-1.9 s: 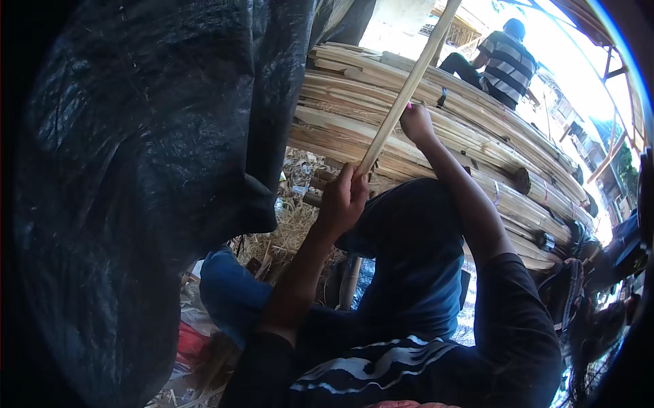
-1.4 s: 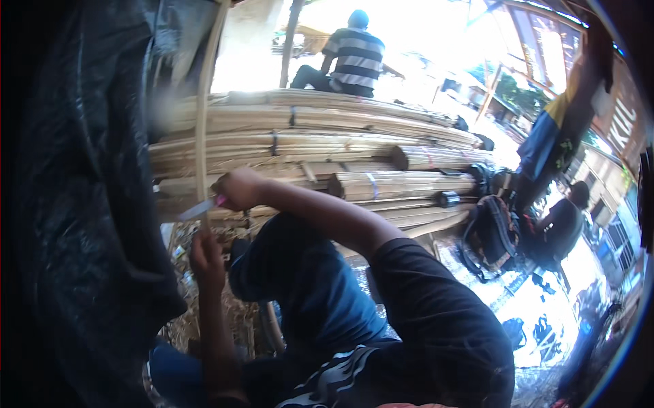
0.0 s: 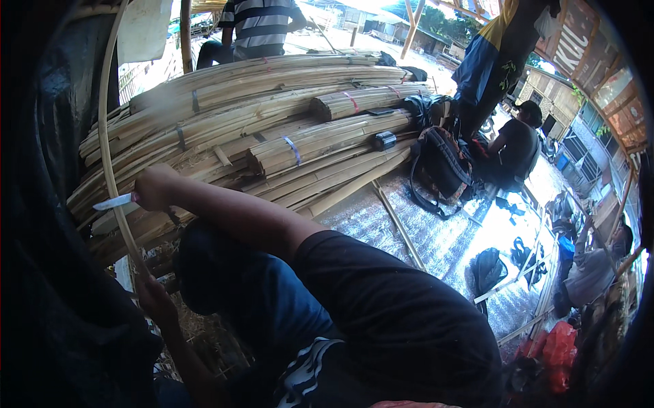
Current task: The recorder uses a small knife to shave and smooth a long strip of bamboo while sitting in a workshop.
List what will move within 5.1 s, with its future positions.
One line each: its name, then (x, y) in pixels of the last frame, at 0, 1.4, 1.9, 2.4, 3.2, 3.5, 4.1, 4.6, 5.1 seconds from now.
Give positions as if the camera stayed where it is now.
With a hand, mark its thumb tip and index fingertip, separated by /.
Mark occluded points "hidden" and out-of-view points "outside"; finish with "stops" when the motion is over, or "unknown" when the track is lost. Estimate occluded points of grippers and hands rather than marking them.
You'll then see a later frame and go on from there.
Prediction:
long bamboo strip: (104, 138) (92, 186) (113, 258) (132, 254) (107, 227) (89, 218) (103, 209) (114, 224) (110, 231)
small knife with pink handle: (123, 200) (109, 210) hidden hidden (277, 283) (266, 282) (266, 285) (278, 266) (138, 270)
left hand: (147, 278)/(151, 279) (143, 294)/(148, 295) (151, 350)/(150, 352) (160, 320)/(162, 327) (141, 311)/(146, 316) (138, 334)/(143, 342) (142, 334)/(146, 337) (152, 319)/(157, 323) (152, 322)/(152, 323)
right hand: (137, 201)/(151, 200) (116, 196)/(119, 179) (247, 238)/(248, 239) (277, 293)/(273, 283) (265, 294)/(254, 274) (255, 292)/(245, 272) (256, 293)/(248, 273) (267, 280)/(261, 269) (143, 276)/(152, 266)

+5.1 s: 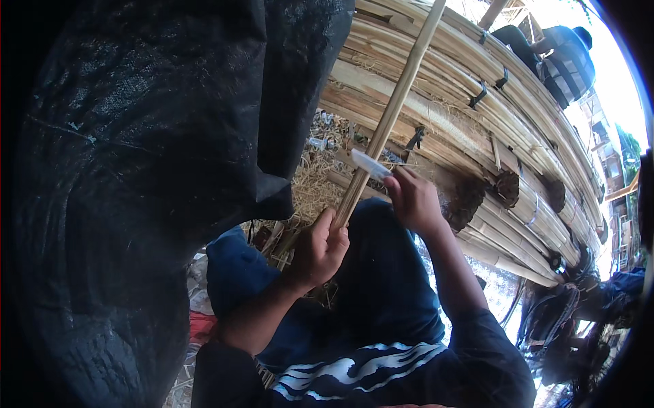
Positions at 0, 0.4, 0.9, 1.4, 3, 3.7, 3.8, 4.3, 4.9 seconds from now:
long bamboo strip: (393, 110) (406, 135) (408, 127) (428, 122) (410, 136) (415, 153) (416, 153) (415, 151) (422, 142)
small knife with pink handle: (378, 170) (380, 207) (384, 190) (421, 161) (379, 233) (395, 209) (402, 200) (402, 192) (413, 174)
left hand: (345, 231)/(341, 229) (354, 246)/(353, 244) (357, 238)/(355, 238) (358, 242)/(354, 243) (362, 258)/(366, 257) (380, 260)/(378, 263) stops
right hand: (381, 184)/(396, 184) (383, 222)/(397, 220) (392, 202)/(404, 206) (421, 177)/(425, 187) (392, 242)/(402, 238) (399, 223)/(414, 219) (403, 216)/(418, 213) (406, 208)/(422, 209) (413, 193)/(427, 199)

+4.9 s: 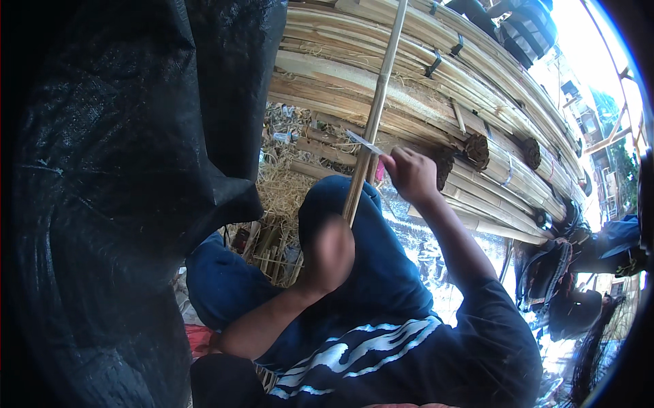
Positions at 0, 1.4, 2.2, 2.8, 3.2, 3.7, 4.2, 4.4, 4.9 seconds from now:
long bamboo strip: (375, 114) (370, 116) (362, 119) (363, 134) (386, 142) (387, 130) (377, 143) stops
small knife with pink handle: (372, 148) (373, 112) (388, 90) (408, 223) (389, 205) (381, 218) (376, 217) stops
left hand: (350, 239)/(347, 244) (343, 241)/(341, 248) (338, 238)/(337, 244) (340, 249)/(340, 248) (420, 297)/(413, 261) unknown
right hand: (375, 167)/(391, 171) (387, 119)/(401, 127) (384, 109)/(398, 114) (405, 229)/(407, 233) (381, 227)/(385, 219) (370, 231)/(377, 222) (368, 231)/(375, 218) (368, 225)/(374, 212) (367, 234)/(374, 217)

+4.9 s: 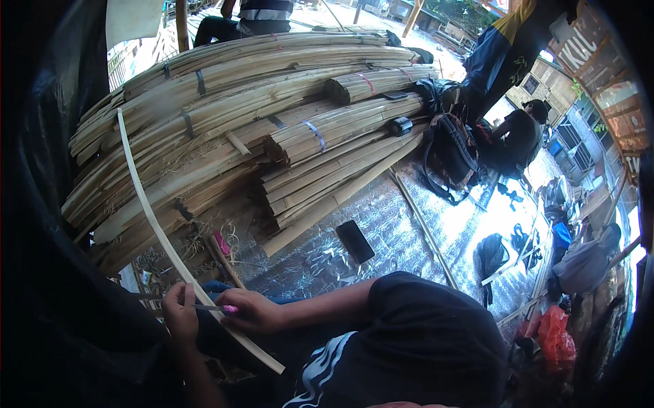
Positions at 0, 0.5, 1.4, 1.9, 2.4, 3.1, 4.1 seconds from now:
long bamboo strip: (174, 257) (162, 259) (158, 254) (156, 254) (154, 254) (152, 250) (152, 248)
small knife with pink handle: (217, 308) (226, 310) (195, 281) (186, 274) (177, 259) (161, 252) (153, 222)
left hand: (188, 286)/(192, 290) (174, 281)/(180, 279) (176, 282)/(195, 287) (178, 284)/(199, 291) (177, 286)/(201, 296) (177, 285)/(201, 295) (181, 288)/(204, 299)
right hand: (227, 323)/(220, 307) (233, 338)/(232, 329) (202, 280)/(213, 278) (194, 274)/(207, 267) (187, 260)/(201, 253) (171, 253)/(186, 244) (157, 227)/(173, 220)

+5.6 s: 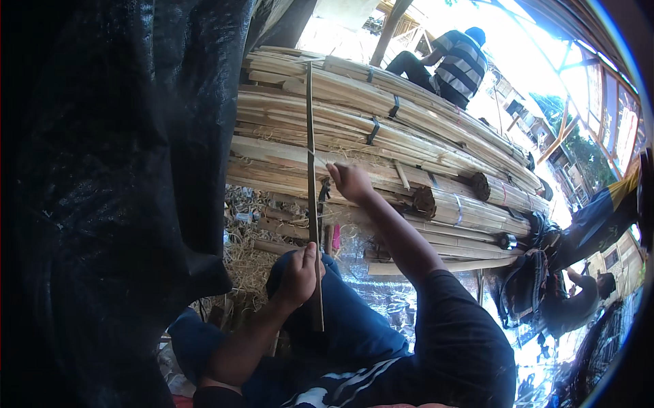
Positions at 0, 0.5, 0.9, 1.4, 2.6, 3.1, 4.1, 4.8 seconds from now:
long bamboo strip: (313, 199) (308, 195) (310, 196) (306, 198) (313, 209) (314, 212) (315, 215) (310, 195)
small knife with pink handle: (323, 160) (316, 156) (307, 175) hidden (365, 211) (357, 220) (376, 224) (386, 312)
left hand: (308, 242)/(318, 266) (304, 243)/(312, 265) (300, 239)/(308, 259) (297, 239)/(306, 261) (310, 247)/(319, 260) (313, 246)/(323, 261) (314, 246)/(323, 262) (299, 261)/(308, 258)
right hand: (327, 170)/(334, 176) (315, 166)/(328, 178) (306, 174)/(315, 184) (348, 197)/(352, 209) (372, 224)/(360, 217) (355, 237)/(352, 238) (363, 231)/(349, 227) (382, 314)/(385, 313)

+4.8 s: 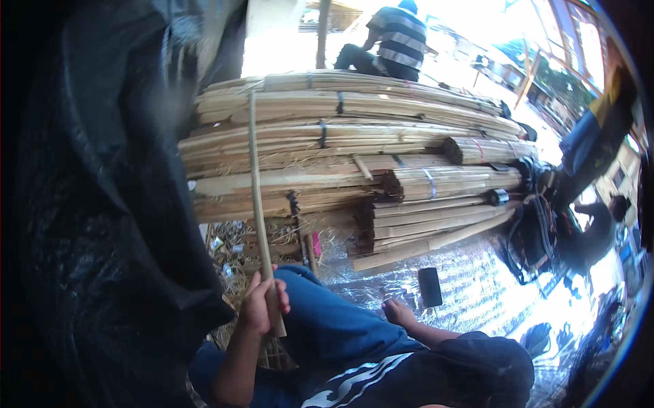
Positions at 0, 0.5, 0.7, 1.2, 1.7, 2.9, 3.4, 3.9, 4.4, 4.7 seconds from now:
long bamboo strip: (259, 216) (291, 202) (302, 218) (304, 231) (303, 231) (304, 227) (305, 228) (300, 232) (292, 234) (292, 234)
small knife with pink handle: (385, 303) (376, 317) (381, 316) (380, 310) (400, 295) (390, 301) stops
left hand: (265, 279)/(274, 273) (310, 272)/(312, 277) (333, 293)/(336, 300) (329, 324)/(318, 307) (311, 273)/(293, 257) (319, 241)/(303, 214) (318, 241)/(303, 214) (311, 240)/(291, 218) (301, 243)/(283, 225) (303, 240)/(284, 226)
right hand: (381, 306)/(385, 304) (385, 326)/(390, 313) (387, 329)/(393, 313) (390, 320)/(391, 310) (396, 311)/(402, 301) (394, 315)/(400, 304) stops

